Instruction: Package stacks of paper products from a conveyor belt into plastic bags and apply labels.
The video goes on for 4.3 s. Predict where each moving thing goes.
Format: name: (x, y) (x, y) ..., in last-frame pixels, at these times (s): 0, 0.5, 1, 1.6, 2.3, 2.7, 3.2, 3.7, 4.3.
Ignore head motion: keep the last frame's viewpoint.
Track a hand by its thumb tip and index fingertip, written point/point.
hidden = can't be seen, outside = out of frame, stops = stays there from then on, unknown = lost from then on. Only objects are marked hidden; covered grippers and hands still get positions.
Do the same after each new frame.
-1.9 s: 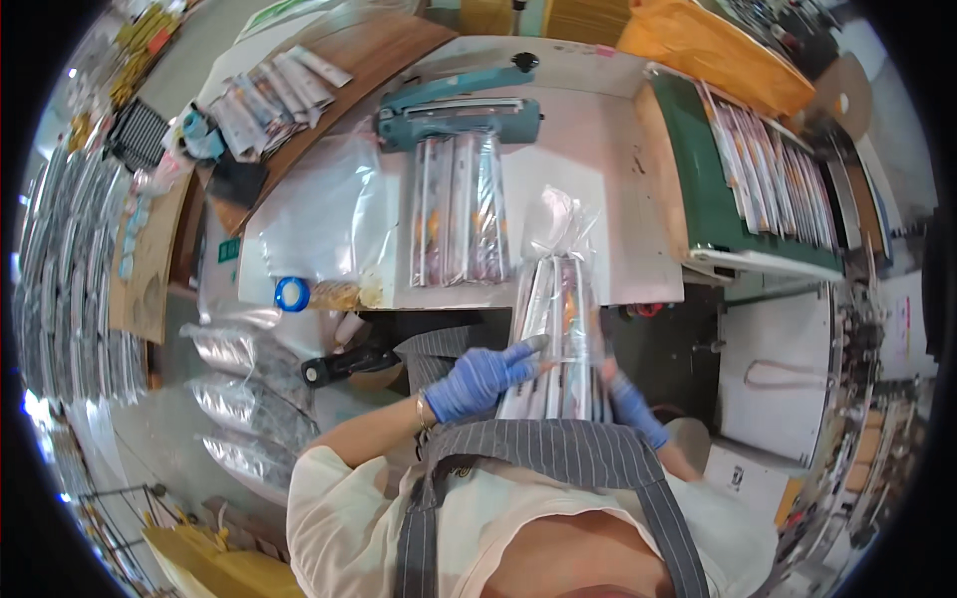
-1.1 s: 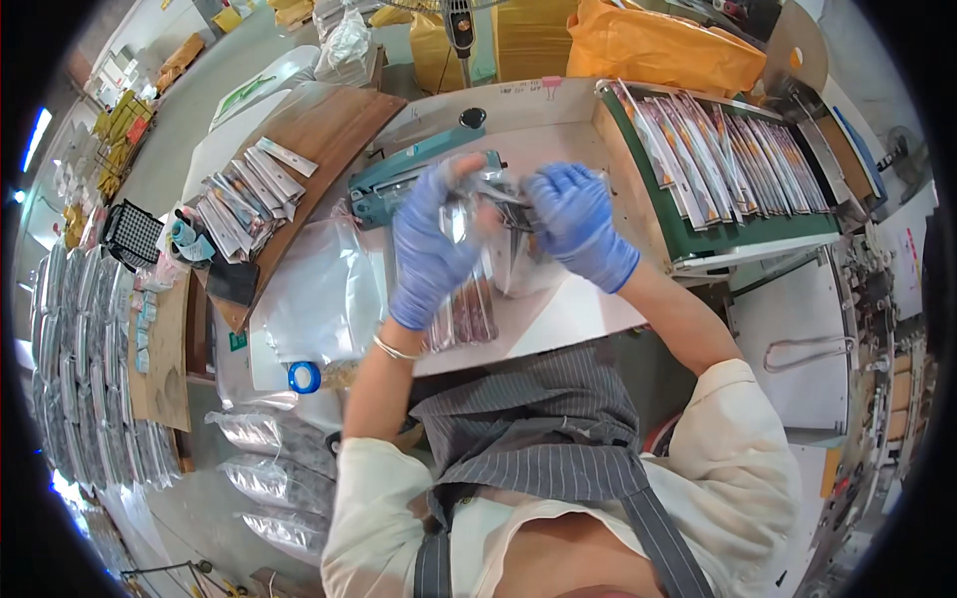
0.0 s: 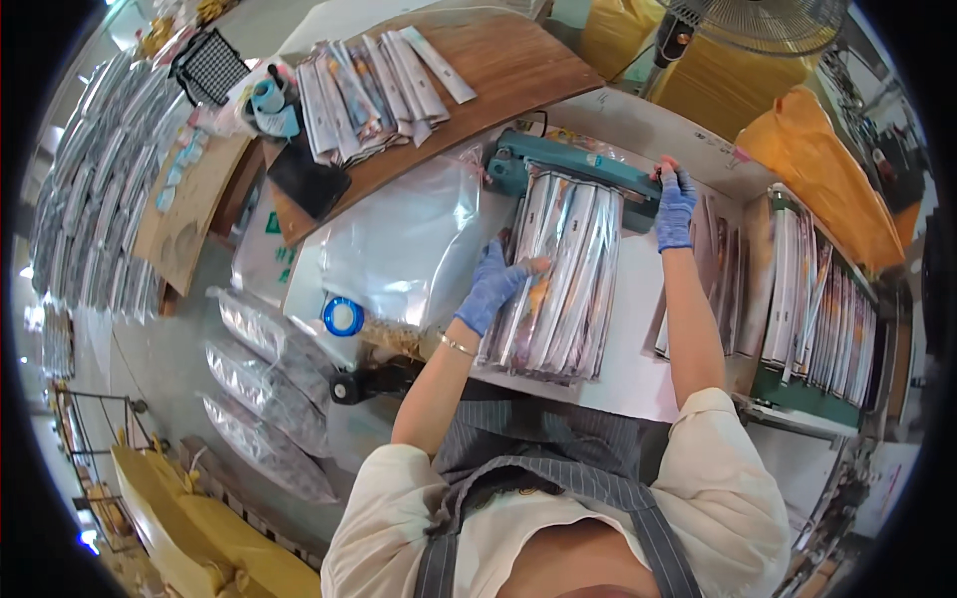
bagged bundle of paper sleeves: (559, 277) (580, 392) (650, 356) (550, 387) (381, 405) (351, 438) hidden hidden hidden
bagged bundle of paper sleeves: (501, 336) (551, 396) (604, 383) (484, 417) (351, 421) (356, 436) hidden hidden hidden
large plastic sack with green print: hidden (348, 468) (391, 442) (316, 524) (351, 465) (321, 505) (308, 480) (349, 445) hidden
bundle of printed paper sleeves: (815, 306) (815, 306) (815, 306) (815, 306) (815, 306) (815, 306) (815, 306) (800, 300) (782, 292)
left hand: (544, 261)/(503, 231) (530, 443)/(519, 398) (395, 486)/(396, 499) (409, 490)/(400, 445) (323, 470)/(312, 441) (284, 478)/(252, 437) (413, 505)/(401, 475) (525, 470)/(527, 462) (595, 331)/(588, 303)
right hand: (665, 165)/(664, 157) (638, 416)/(629, 398) (686, 396)/(674, 382) (608, 412)/(587, 401) (422, 442)/(423, 408) (385, 457)/(373, 428) (417, 412)/(407, 393) (454, 438)/(446, 430) (820, 296)/(822, 301)

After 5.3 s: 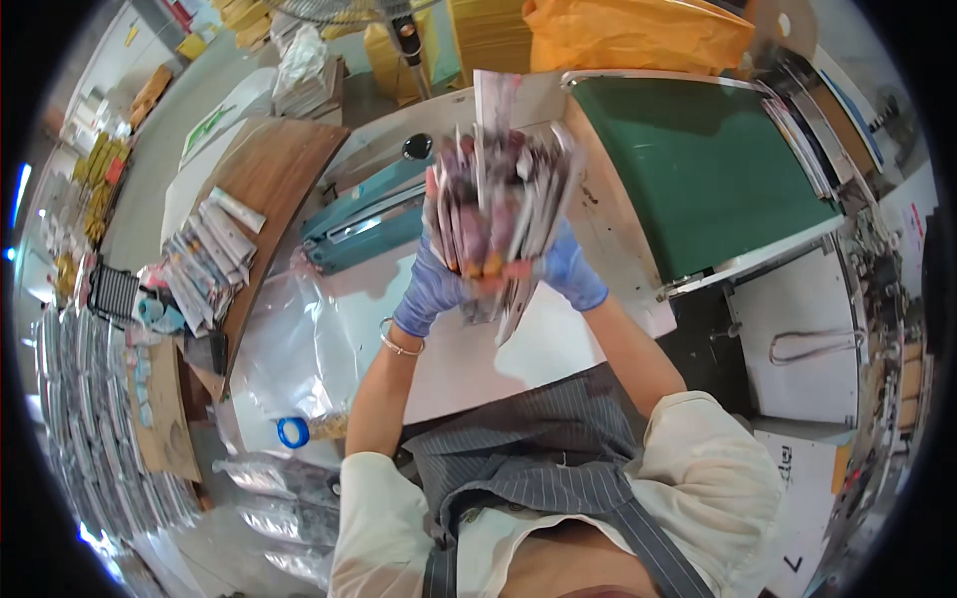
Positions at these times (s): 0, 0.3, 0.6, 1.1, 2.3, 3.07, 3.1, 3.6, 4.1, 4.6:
bundle of printed paper sleeves: (496, 209) (474, 286) (462, 426) (437, 460) (456, 454) (532, 405) (527, 404) (467, 367) (459, 437) (361, 404)
clear plastic bag: hidden hidden hidden (290, 367) (360, 356) (496, 331) (497, 335) (457, 325) (461, 405) (377, 390)
single paper sleeve: hidden hidden hidden hidden (407, 476) (407, 476) (388, 455) (468, 445) hidden hidden
left hand: (498, 285)/(452, 192) (502, 352)/(435, 217) (459, 367)/(482, 335) (308, 360)/(303, 362) (370, 377)/(348, 331) (435, 450)/(421, 429) (428, 453)/(412, 436) (481, 415)/(472, 402) (416, 432)/(426, 413) (342, 331)/(350, 317)
right hand: (511, 265)/(510, 196) (501, 344)/(505, 197) (442, 329)/(427, 269) (419, 370)/(419, 375) (422, 366)/(421, 370) (571, 406)/(550, 393) (566, 396)/(544, 388) (500, 374)/(504, 342) (539, 415)/(531, 400) (399, 309)/(407, 294)

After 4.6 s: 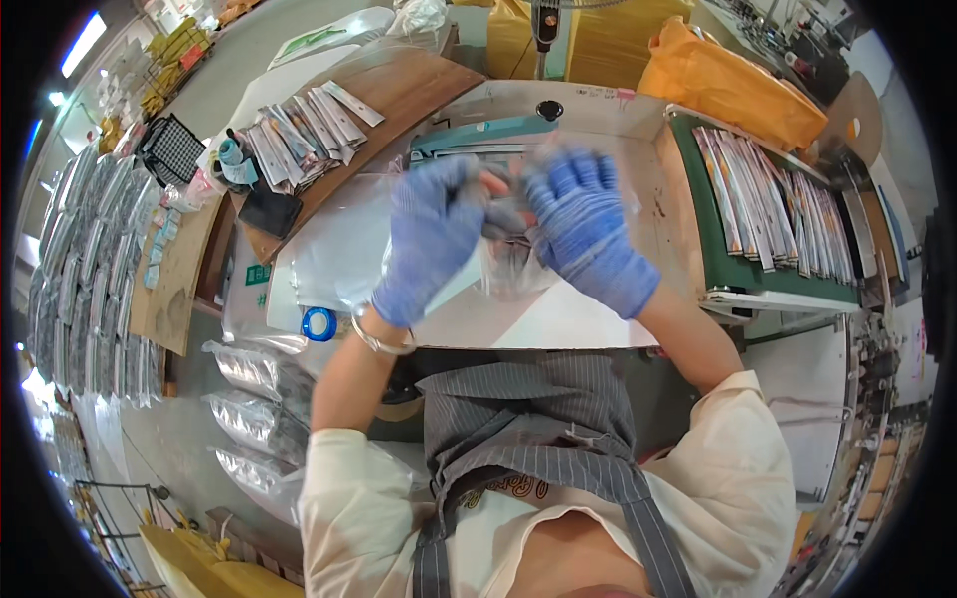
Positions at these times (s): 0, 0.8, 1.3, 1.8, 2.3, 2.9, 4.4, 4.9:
teal heat sealer: (478, 145) (488, 160) (505, 146) stops
bundle of printed paper sleeves: (508, 232) (497, 234) (515, 216) (462, 269) (468, 276) (484, 262) (477, 264) (477, 264)
clear plastic bag: (508, 239) (497, 227) (514, 213) (460, 264) (467, 272) (482, 257) stops
bundle of printed paper sleeves: (770, 206) (770, 206) (770, 206) (770, 206) (770, 206) (770, 206) (622, 341) (669, 216)
clear plastic bag: hidden hidden hidden (349, 249) (354, 226) (426, 222) stops
left hand: (481, 194)/(490, 188) (484, 196)/(488, 202) (455, 277)/(451, 273) (375, 250)/(370, 253) (381, 224)/(379, 235) (379, 252)/(369, 210) (604, 349)/(593, 303) (627, 268)/(607, 176)
right hand: (541, 190)/(555, 178) (552, 123)/(554, 122) (564, 119)/(568, 113) (460, 279)/(464, 253) (401, 233)/(405, 239) (470, 286)/(478, 284) (629, 336)/(617, 329) (638, 286)/(676, 198)

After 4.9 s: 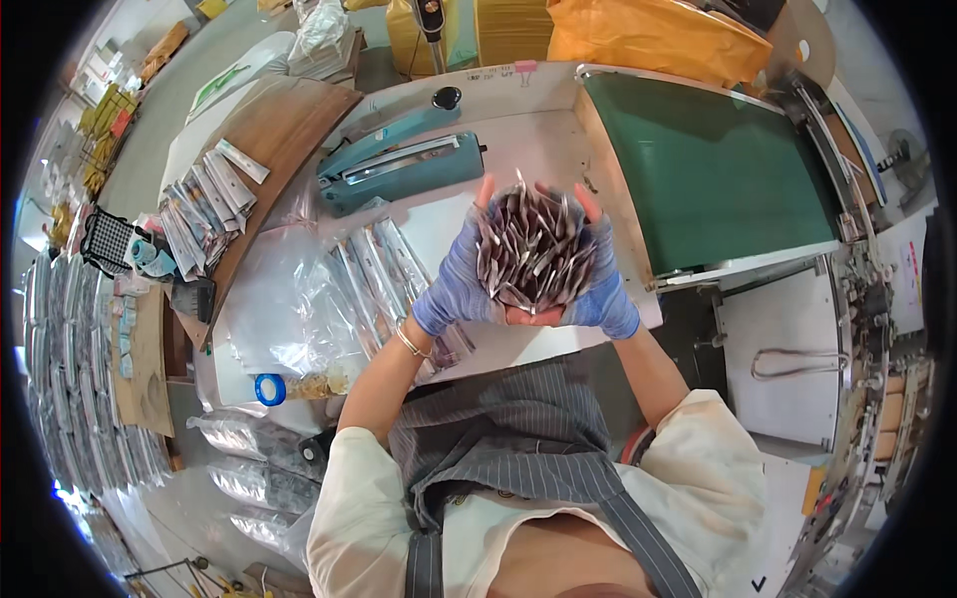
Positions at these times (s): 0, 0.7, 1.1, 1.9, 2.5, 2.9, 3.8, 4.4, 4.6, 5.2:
teal heat sealer: (399, 164) (399, 164) (399, 164) (399, 164) (399, 164) (400, 155) (437, 161) stops
bundle of printed paper sleeves: (396, 292) (396, 292) (396, 292) (396, 292) (396, 292) (396, 292) (420, 314) hidden hidden hidden
clear plastic bag: (393, 287) (393, 287) (393, 287) (393, 287) (393, 287) (393, 287) (420, 314) hidden hidden hidden
bundle of printed paper sleeves: (531, 247) (455, 409) (423, 433) (457, 281) (492, 247) (407, 242) (365, 334) hidden hidden hidden
clear plastic bag: (307, 299) (303, 344) (315, 338) (461, 273) (481, 228) (406, 236) (362, 329) hidden hidden hidden
left hand: (516, 296)/(491, 178) (371, 367)/(357, 359) (369, 390)/(355, 362) (372, 201)/(375, 193) (495, 225)/(472, 202) (384, 200)/(399, 203) (319, 309)/(351, 295) (328, 293)/(335, 300) (357, 277)/(355, 285) (349, 315)/(352, 326)
right hand: (537, 310)/(574, 188) (419, 328)/(410, 328) (367, 361)/(357, 329) (561, 216)/(567, 197) (454, 89)/(471, 88) (451, 101)/(449, 99) (421, 280)/(443, 259) (827, 215)/(842, 205) (837, 221)/(847, 209) (814, 237)/(818, 231)

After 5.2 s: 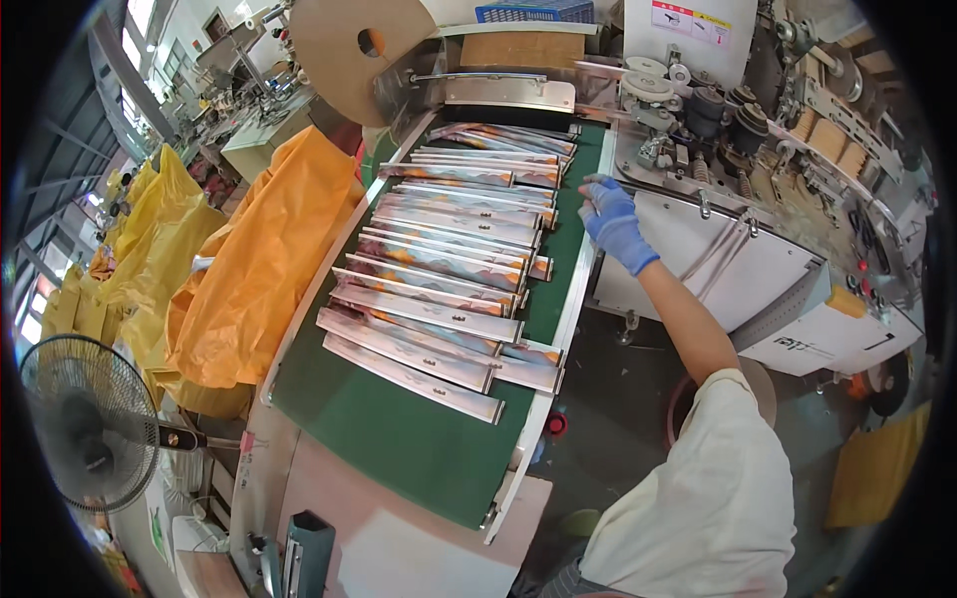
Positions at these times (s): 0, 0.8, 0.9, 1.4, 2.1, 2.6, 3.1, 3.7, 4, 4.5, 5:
long strip of paper sleeves: (582, 119) (582, 219) (659, 289) hidden hidden hidden hidden hidden hidden hidden hidden
bundle of printed paper sleeves: (449, 262) (449, 262) (449, 262) (449, 262) (449, 262) (449, 262) (449, 262) (449, 262) (449, 262) (449, 262) (472, 323)
right hand: (589, 202)/(585, 188) (647, 342)/(650, 335) (657, 392)/(664, 378) outside/(491, 597) unknown

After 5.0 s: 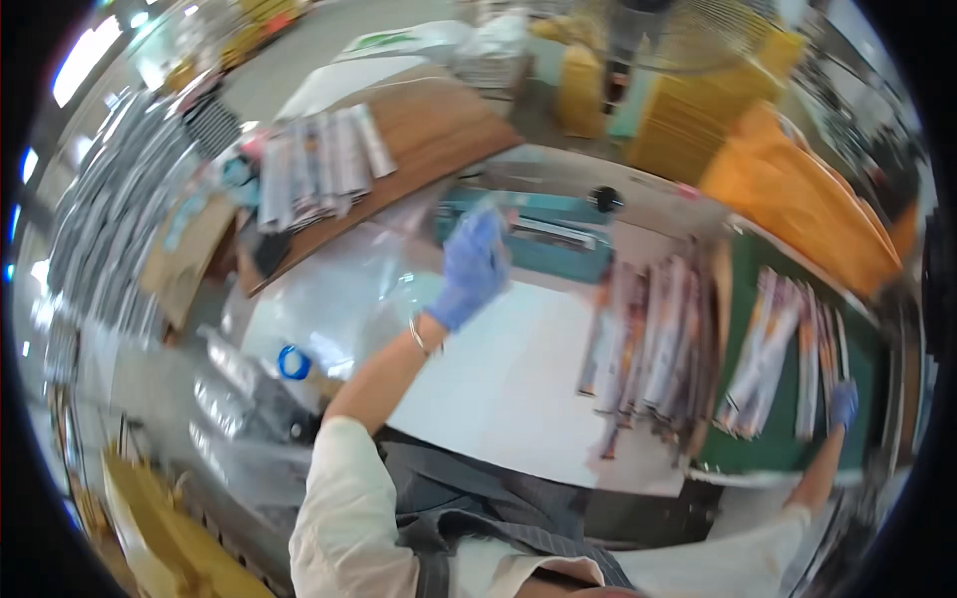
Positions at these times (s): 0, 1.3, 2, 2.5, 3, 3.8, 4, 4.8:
bundle of printed paper sleeves: (710, 344) (609, 330) (554, 351) (528, 359) (502, 487) (471, 492) (483, 490) (474, 483)
clear plastic bag: hidden hidden hidden hidden (340, 316) (353, 349) (376, 377) (444, 402)
left hand: (490, 239)/(497, 209) (649, 307)/(593, 275) (512, 457)/(541, 409) (520, 441)/(545, 356) (368, 361)/(366, 360) (388, 379)/(384, 378) (337, 382)/(343, 386) (428, 501)/(447, 497)
right hand: (820, 368)/(823, 367) (659, 302)/(680, 305) (543, 468)/(580, 384) (511, 444)/(563, 336) (483, 432)/(461, 426) (418, 409)/(414, 414) (444, 407)/(433, 412) (473, 492)/(495, 441)

